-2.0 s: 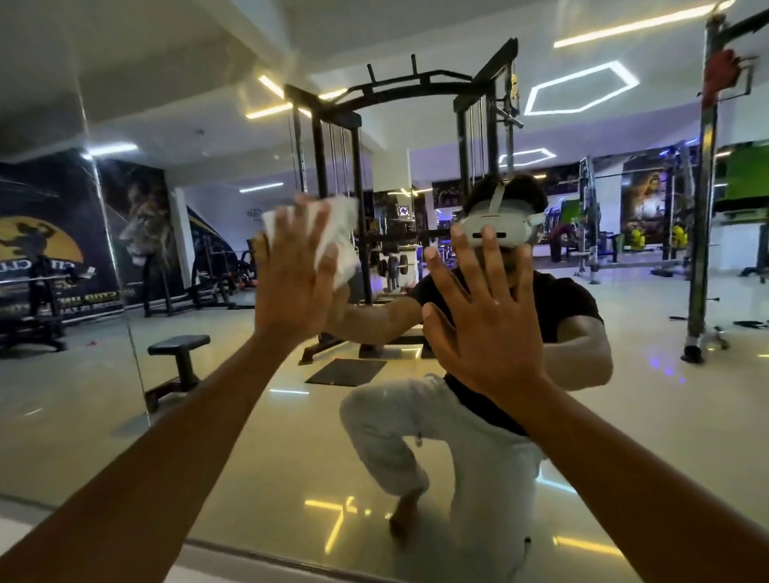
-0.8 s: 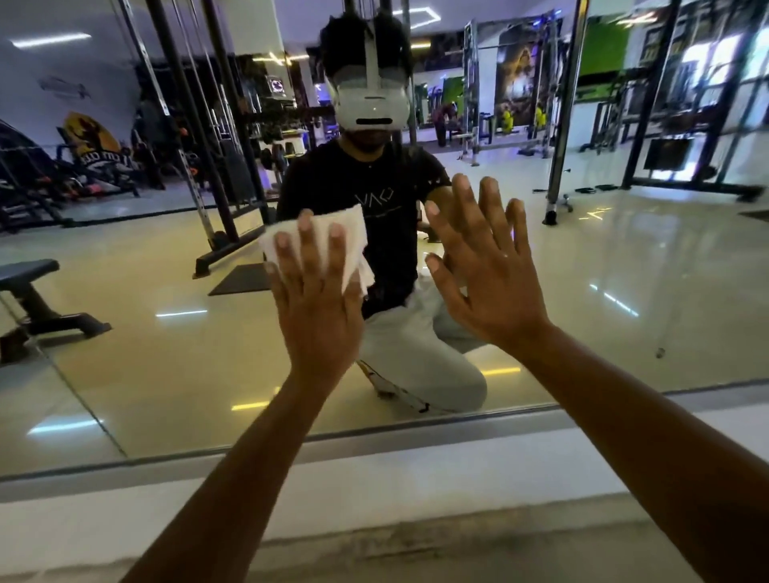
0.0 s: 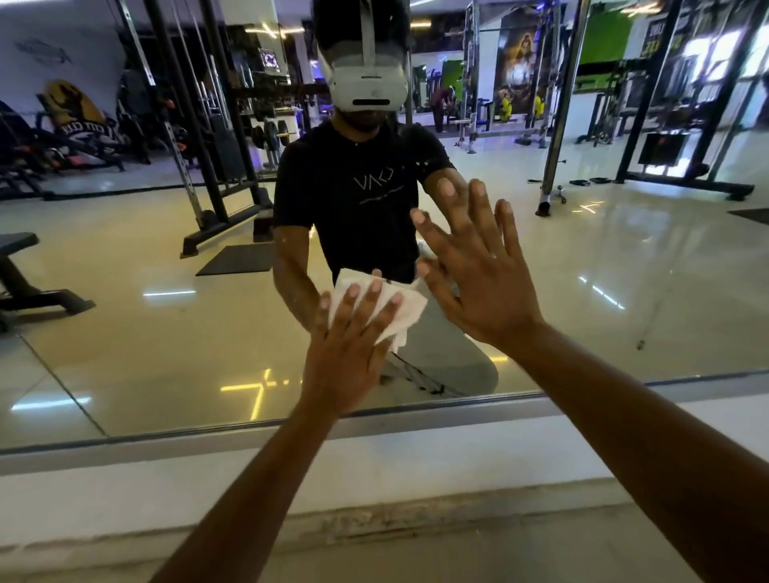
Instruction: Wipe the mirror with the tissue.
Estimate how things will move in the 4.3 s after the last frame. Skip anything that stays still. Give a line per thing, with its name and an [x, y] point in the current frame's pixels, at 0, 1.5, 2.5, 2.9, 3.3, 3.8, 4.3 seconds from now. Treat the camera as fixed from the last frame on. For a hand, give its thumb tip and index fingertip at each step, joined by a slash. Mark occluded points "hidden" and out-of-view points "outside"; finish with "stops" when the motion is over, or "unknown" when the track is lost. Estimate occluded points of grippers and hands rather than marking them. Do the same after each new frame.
white paper tissue: [375, 309] [420, 116] [511, 85] [508, 63] [481, 195] [462, 246] [478, 76]
left hand: [387, 334]/[389, 290] [436, 116]/[416, 45] [534, 99]/[530, 23] [529, 89]/[533, 5] [504, 217]/[501, 157] [469, 278]/[481, 231] [505, 87]/[471, 21]
right hand: [429, 253]/[430, 202] [547, 165]/[548, 91] [570, 123]/[589, 31] [575, 124]/[590, 34] [556, 165]/[574, 81] [564, 180]/[568, 111] [588, 146]/[593, 66]

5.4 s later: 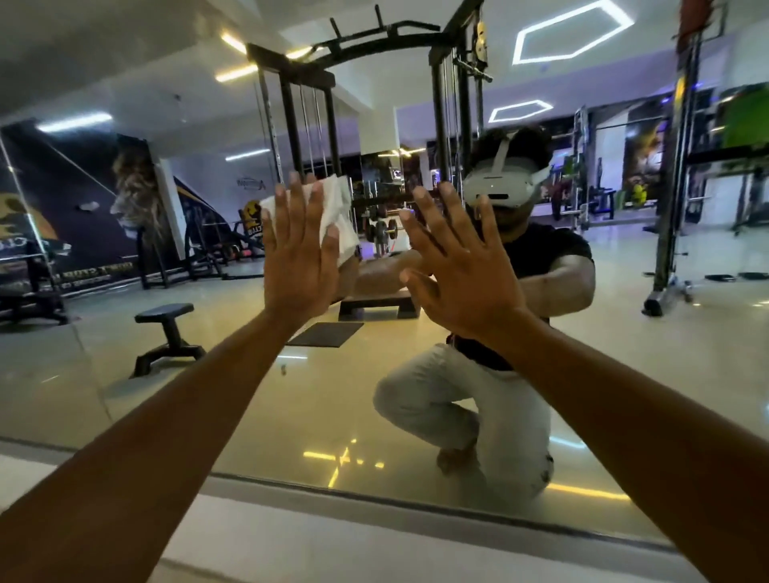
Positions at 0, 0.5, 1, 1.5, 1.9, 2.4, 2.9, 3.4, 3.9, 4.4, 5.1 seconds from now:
white paper tissue: [310, 221] [322, 219] [317, 230] [341, 239] [385, 246] [395, 213] [455, 201] [471, 302] [397, 317] [451, 360] [423, 312]
left hand: [329, 228]/[310, 184] [343, 230]/[323, 186] [344, 244]/[320, 199] [371, 257]/[362, 206] [422, 260]/[407, 208] [416, 210]/[390, 164] [492, 202]/[463, 154] [492, 312]/[487, 263] [411, 317]/[380, 285] [475, 364]/[438, 332] [442, 316]/[404, 292]
right hand: [406, 266]/[412, 206] [406, 262]/[417, 203] [408, 263]/[417, 202] [420, 272]/[421, 211] [511, 277]/[528, 212] [555, 285]/[556, 225] [566, 249]/[580, 182] [558, 275]/[563, 209] [551, 316]/[551, 259] [532, 337]/[527, 283] [562, 327]/[555, 277]

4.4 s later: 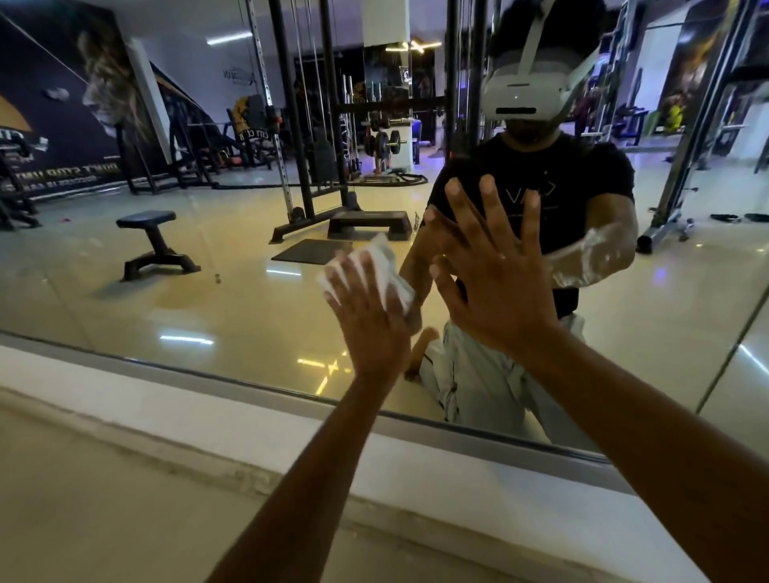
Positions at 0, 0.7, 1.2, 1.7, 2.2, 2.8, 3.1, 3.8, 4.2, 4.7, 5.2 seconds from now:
white paper tissue: [368, 276] [342, 226] [432, 244] [423, 115] [374, 9] [557, 173] [565, 206] [547, 227] [551, 252] [589, 341] [653, 289]
left hand: [391, 282]/[358, 248] [359, 231]/[324, 203] [455, 267]/[449, 210] [443, 124]/[437, 53] [408, 2]/outside [561, 209]/[592, 142] [592, 233]/[597, 163] [576, 251]/[563, 195] [586, 273]/[570, 217] [598, 370]/[626, 326] [665, 325]/[694, 270]
right hand: [442, 258]/[443, 200] [472, 250]/[472, 195] [526, 218]/[544, 151] [550, 169]/[578, 88] [563, 170]/[591, 87] [683, 167]/[733, 76] [699, 211]/[747, 128] [711, 267]/[749, 200] [708, 274]/[747, 207] [696, 304]/[721, 241] [759, 296]/outside

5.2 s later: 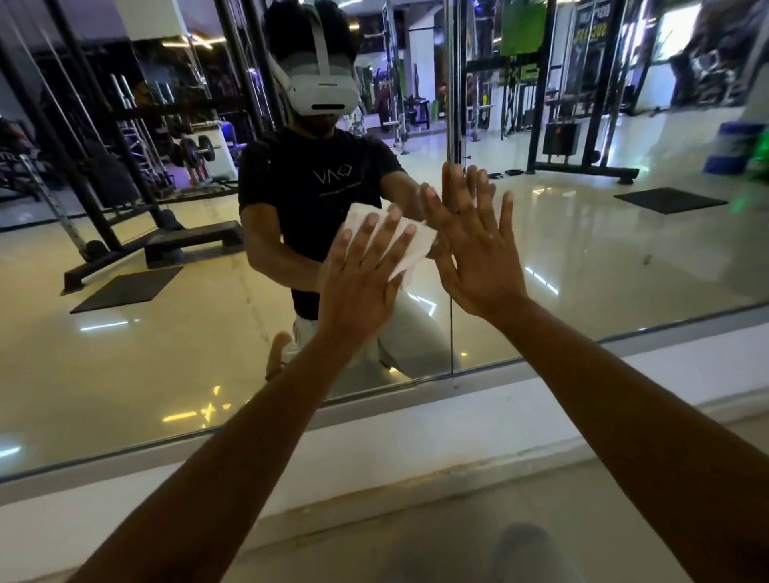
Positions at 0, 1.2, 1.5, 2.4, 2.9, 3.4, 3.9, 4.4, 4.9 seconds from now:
white paper tissue: [386, 242] [378, 177] [331, 221] [406, 232] [410, 290] [419, 349] [409, 383] [444, 397] [435, 389]
left hand: [402, 266]/[403, 221] [394, 212]/[404, 157] [358, 243]/[349, 193] [414, 266]/[431, 219] [416, 295]/[425, 269] [393, 314]/[415, 316] [388, 358]/[380, 371] [390, 384]/[387, 387] [380, 407]/[375, 398]
right hand: [441, 229]/[446, 182] [411, 217]/[435, 154] [405, 240]/[420, 182] [423, 282]/[465, 211] [427, 329]/[468, 251] [433, 329]/[434, 324] [417, 371]/[419, 365] [439, 378]/[451, 370] [425, 409]/[431, 379]

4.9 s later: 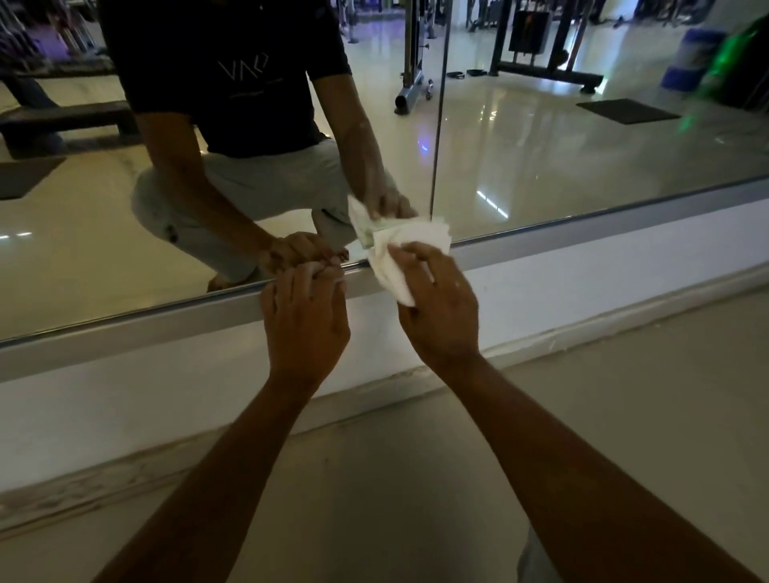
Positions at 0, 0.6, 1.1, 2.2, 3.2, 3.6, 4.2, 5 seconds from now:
white paper tissue: [410, 260] [401, 266] [378, 270] [343, 282] [266, 300] [231, 307] [231, 308] [133, 329]
left hand: [334, 288]/[326, 277] [302, 299]/[302, 278] [289, 294]/[286, 281] [244, 310]/[240, 297] [157, 329]/[157, 310] [127, 338]/[125, 319] [96, 344]/[95, 329] [15, 368]/outside
right hand: [395, 288]/[405, 246] [382, 281]/[397, 253] [358, 277]/[375, 251] [315, 287]/[339, 258] [243, 306]/[259, 279] [208, 318]/[221, 287] [215, 317]/[226, 288] [122, 339]/[127, 309]

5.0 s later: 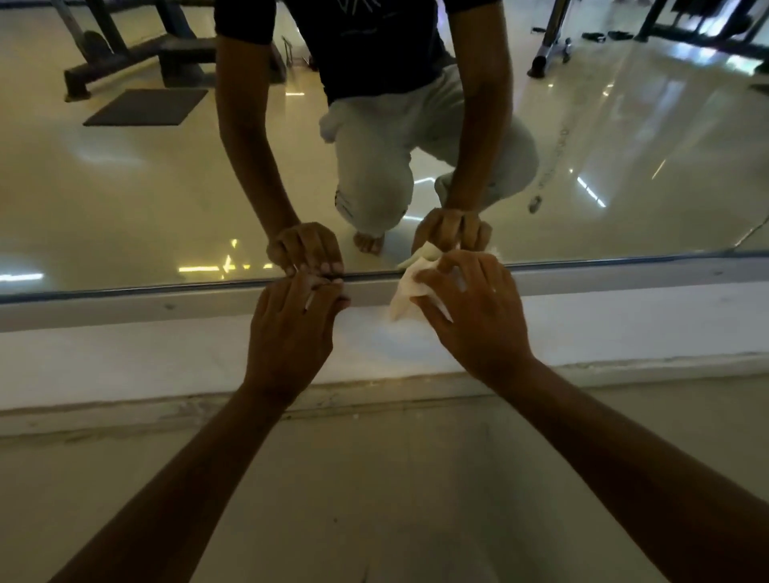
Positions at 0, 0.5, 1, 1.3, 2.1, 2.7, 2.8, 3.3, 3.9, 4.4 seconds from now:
white paper tissue: [435, 286] [391, 290] [373, 294] [334, 297] [265, 300] [259, 300] [263, 299] [235, 300] [203, 300] [190, 299]
left hand: [336, 302]/[328, 287] [325, 306]/[324, 287] [269, 327]/[261, 288] [238, 305]/[241, 289] [188, 307]/[186, 291] [153, 310]/[143, 296] [145, 311]/[133, 298] [127, 316]/[105, 295] [126, 314]/[105, 292] [132, 317]/[106, 292]
right hand: [423, 294]/[432, 267] [386, 293]/[387, 270] [350, 301]/[367, 273] [314, 298]/[328, 275] [251, 306]/[257, 281] [251, 303]/[258, 279] [256, 302]/[264, 280] [232, 302]/[236, 280] [199, 305]/[202, 280] [192, 305]/[191, 280]

